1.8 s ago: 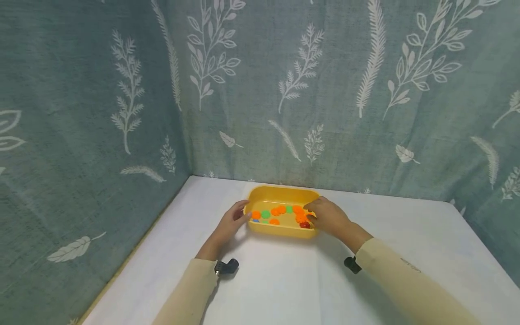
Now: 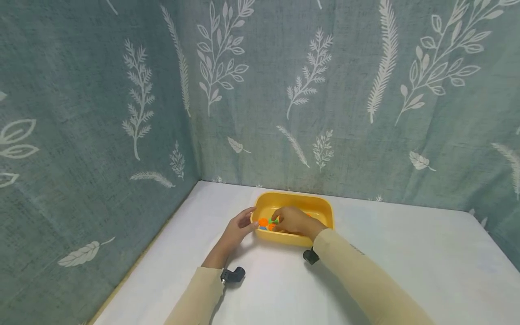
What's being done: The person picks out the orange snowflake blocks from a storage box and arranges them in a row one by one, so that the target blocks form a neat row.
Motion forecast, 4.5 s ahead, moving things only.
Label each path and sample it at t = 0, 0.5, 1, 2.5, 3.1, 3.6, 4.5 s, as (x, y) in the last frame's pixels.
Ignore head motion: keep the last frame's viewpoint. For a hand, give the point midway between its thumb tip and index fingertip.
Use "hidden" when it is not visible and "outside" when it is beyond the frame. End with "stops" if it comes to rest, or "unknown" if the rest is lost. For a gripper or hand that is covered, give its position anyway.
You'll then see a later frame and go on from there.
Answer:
orange snowflake block: (271, 227) (279, 225) (294, 224) (347, 219) (346, 225) stops
right hand: (266, 226) (270, 225) (287, 221) (341, 218) (341, 224) (341, 225) (336, 219)

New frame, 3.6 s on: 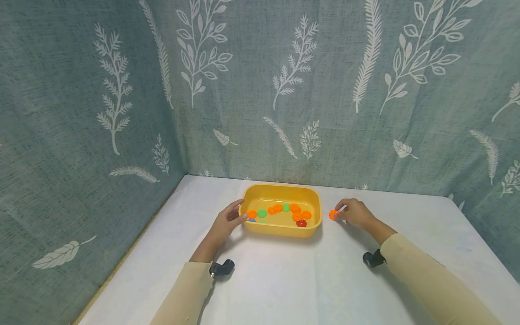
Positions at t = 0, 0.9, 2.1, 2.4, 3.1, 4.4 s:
right hand: (328, 214) (323, 209) (260, 208) (251, 211) (245, 216) (251, 206)

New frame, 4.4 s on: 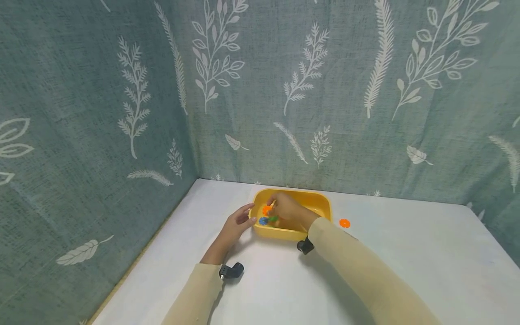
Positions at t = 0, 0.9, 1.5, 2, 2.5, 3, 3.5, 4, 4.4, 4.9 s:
orange snowflake block: (266, 210) (280, 204) (306, 206) (327, 206) (339, 208) (348, 218) (355, 223) stops
right hand: (261, 210) (275, 202) (301, 204) (320, 204) (333, 205) (342, 215) (348, 219) (351, 221) (354, 222) (356, 224)

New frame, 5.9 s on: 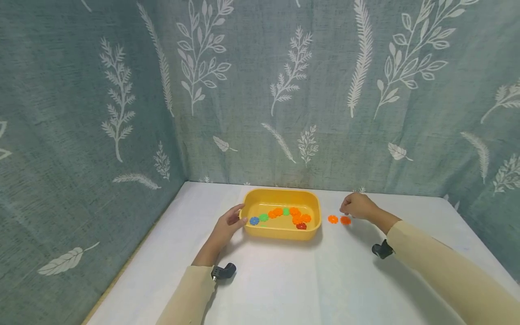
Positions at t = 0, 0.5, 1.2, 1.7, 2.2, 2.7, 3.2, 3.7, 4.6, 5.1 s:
orange snowflake block: (278, 211) (278, 211) (278, 211) (278, 211) (278, 211) (277, 212) (278, 214) (287, 208) (317, 202) (332, 206)
right hand: (334, 211) (313, 202) (285, 204) (273, 209) (273, 214) (272, 214) (275, 212) (282, 207) (313, 201) (328, 204)

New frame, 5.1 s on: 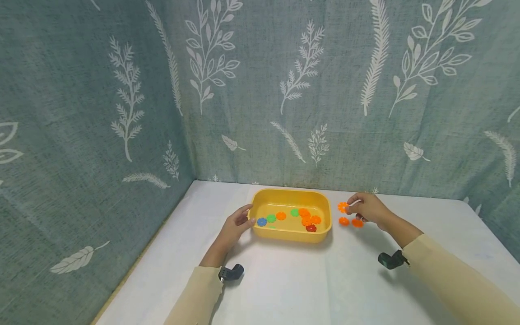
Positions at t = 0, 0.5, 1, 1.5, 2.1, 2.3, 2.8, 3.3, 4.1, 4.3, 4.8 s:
orange snowflake block: (343, 208) (358, 214) (368, 220) (371, 221) stops
right hand: (340, 205) (353, 213) (363, 219) (367, 220) (367, 222) (366, 222) (366, 221) (352, 208) (304, 198) (296, 201) (280, 211)

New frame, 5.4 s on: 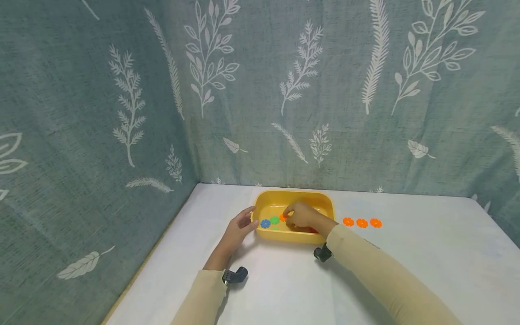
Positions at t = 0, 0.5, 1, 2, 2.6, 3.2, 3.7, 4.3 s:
orange snowflake block: (284, 218) (287, 221) (287, 221) (291, 214) (311, 206) (340, 205) (359, 213) (377, 220)
right hand: (278, 219) (282, 220) (282, 221) (287, 211) (306, 202) (335, 202) (354, 211) (372, 217)

